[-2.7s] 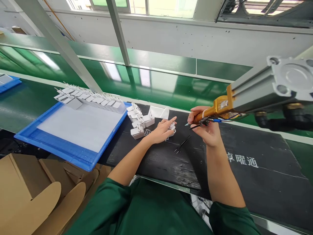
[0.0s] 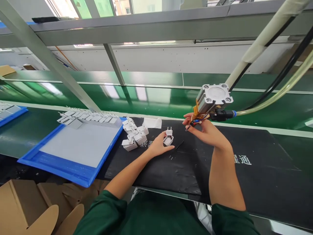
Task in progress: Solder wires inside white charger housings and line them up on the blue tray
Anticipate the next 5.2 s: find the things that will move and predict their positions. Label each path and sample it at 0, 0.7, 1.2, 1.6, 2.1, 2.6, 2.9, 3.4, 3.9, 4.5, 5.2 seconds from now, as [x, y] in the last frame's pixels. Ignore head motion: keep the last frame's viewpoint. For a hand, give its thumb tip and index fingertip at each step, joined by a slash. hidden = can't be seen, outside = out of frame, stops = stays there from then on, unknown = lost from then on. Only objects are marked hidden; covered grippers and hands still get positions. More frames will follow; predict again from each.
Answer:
silver and orange pneumatic dispenser: [204, 104] [197, 109] [199, 109] [202, 118] [206, 118] [202, 105] [206, 100] [207, 100] [207, 99] [205, 100] [206, 98]
left hand: [171, 147]/[169, 133] [170, 139]/[169, 135] [171, 140]/[171, 134] [177, 144]/[174, 138] [176, 143]/[173, 135] [168, 136]/[168, 132] [167, 138]/[169, 134] [167, 141]/[167, 137] [168, 142]/[167, 141] [169, 140]/[170, 135] [168, 145]/[163, 125]
right hand: [186, 126]/[185, 124] [167, 132]/[170, 119] [167, 136]/[169, 123] [164, 143]/[165, 127] [167, 144]/[167, 127] [177, 131]/[175, 119] [180, 125]/[180, 114] stops

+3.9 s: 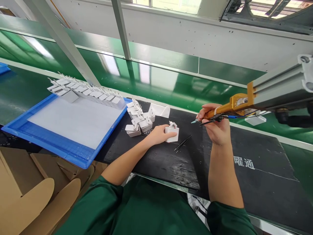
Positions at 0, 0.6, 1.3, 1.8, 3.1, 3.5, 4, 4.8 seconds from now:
silver and orange pneumatic dispenser: [254, 95] [249, 96] [256, 93] [255, 93] [236, 99] [241, 98] [247, 99] [240, 98]
white charger housing: [172, 133] [172, 131] [172, 133] [170, 129] [171, 130] [158, 131] [149, 131] [149, 131]
white charger housing: [255, 119] [255, 119] [255, 119] [255, 119] [255, 119] [255, 119] [255, 119] [209, 139]
left hand: [176, 135]/[173, 133] [177, 133]/[178, 127] [174, 138]/[171, 115] [176, 135]/[172, 115] [174, 134]/[172, 125] [160, 134]/[158, 123] [194, 111]/[183, 93] [189, 134]/[191, 127]
right hand: [201, 120]/[203, 108] [200, 120]/[202, 108] [200, 120]/[204, 108] [201, 120]/[204, 107] [201, 119]/[201, 108] [207, 120]/[206, 112] [218, 121]/[214, 115] [210, 119]/[209, 113]

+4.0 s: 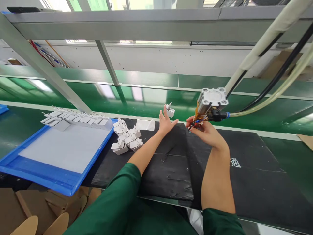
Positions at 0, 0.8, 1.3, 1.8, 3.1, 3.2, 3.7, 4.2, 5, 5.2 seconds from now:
silver and orange pneumatic dispenser: [204, 106] [197, 108] [186, 111] [169, 115] [149, 120] [146, 121] [166, 117] [214, 109] [196, 125] [196, 125]
white charger housing: [170, 112] [169, 143] [164, 141] [164, 137] [157, 139] [157, 139] [149, 133] [115, 174] [106, 189] [97, 197]
black tweezers: [168, 155] [168, 155] [168, 155] [168, 155] [168, 155] [168, 155] [168, 155] [168, 157] [170, 160] [164, 178]
left hand: [177, 120]/[164, 107] [172, 143]/[174, 136] [166, 137]/[167, 136] [172, 142]/[171, 134] [174, 142]/[170, 136] [174, 141]/[170, 136] [165, 133]/[162, 129] [167, 156]/[163, 152] [150, 173]/[148, 160] [152, 180]/[151, 167]
right hand: [187, 127]/[187, 122] [180, 126]/[181, 121] [175, 127]/[176, 121] [169, 138]/[168, 128] [159, 136]/[160, 126] [158, 138]/[161, 126] [174, 132]/[171, 123] [199, 125]/[204, 116] [168, 163]/[164, 160] [165, 183]/[154, 182]

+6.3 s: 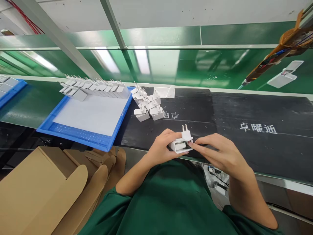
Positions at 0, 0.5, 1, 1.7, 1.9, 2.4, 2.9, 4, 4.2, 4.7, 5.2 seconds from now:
white charger housing: [181, 143] [182, 143] [179, 138] [179, 137] [178, 137] [180, 139] [180, 139] [160, 132] [161, 130] [163, 131] [161, 134]
white charger housing: [283, 78] [283, 78] [283, 78] [283, 78] [283, 78] [283, 78] [283, 78] [196, 84] [201, 103] [204, 110] [206, 110]
black tweezers: [200, 144] [200, 146] [204, 141] [196, 139] [195, 139] [197, 143] [197, 142] [194, 127] stops
left hand: [189, 153]/[188, 137] [189, 154]/[187, 140] [186, 148]/[183, 134] [186, 144]/[180, 132] [185, 144]/[179, 132] [185, 144]/[182, 133] [185, 145]/[182, 133] [165, 136]/[162, 125] [165, 130]/[165, 121] [165, 133]/[167, 123] [166, 133]/[161, 130]
right hand: [200, 147]/[191, 146] [198, 148]/[190, 147] [202, 144]/[194, 141] [197, 143]/[190, 136] [196, 142]/[188, 137] [197, 146]/[189, 142] [197, 145]/[188, 143] [194, 85]/[198, 84] [200, 108]/[202, 103] [203, 114]/[204, 109] [203, 115]/[204, 110]

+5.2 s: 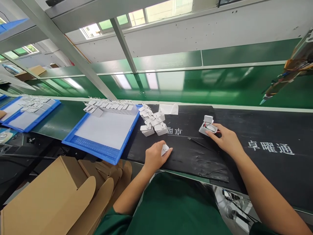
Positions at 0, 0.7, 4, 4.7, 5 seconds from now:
white charger housing: [165, 149] [147, 131] hidden hidden hidden
bunch of white chargers: [147, 129] [148, 134] [94, 114] [100, 113] [100, 113]
left hand: [170, 148]/[166, 145] [153, 137]/[149, 124] [115, 118]/[99, 105] unknown

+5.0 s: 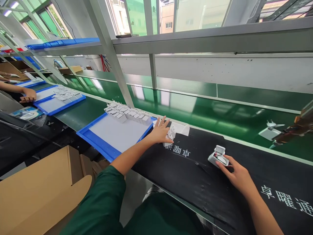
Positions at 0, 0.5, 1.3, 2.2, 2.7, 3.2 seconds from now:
white charger housing: [218, 158] [219, 158] [218, 158] [208, 142] stops
white charger housing: [269, 132] [269, 132] [269, 132] [225, 120] hidden hidden
closed white charger: [168, 143] [172, 149] [170, 158] stops
closed white charger: [172, 133] [174, 141] [174, 147] [166, 147] [167, 144] [167, 144]
left hand: [178, 144]/[173, 133] [178, 155]/[175, 147] [174, 150]/[176, 143] [165, 147]/[176, 151] [161, 139]/[171, 131] [159, 151]/[165, 134]
right hand: [217, 162]/[219, 157] [217, 162]/[218, 157] [216, 161]/[217, 156] [219, 126]/[221, 122] unknown

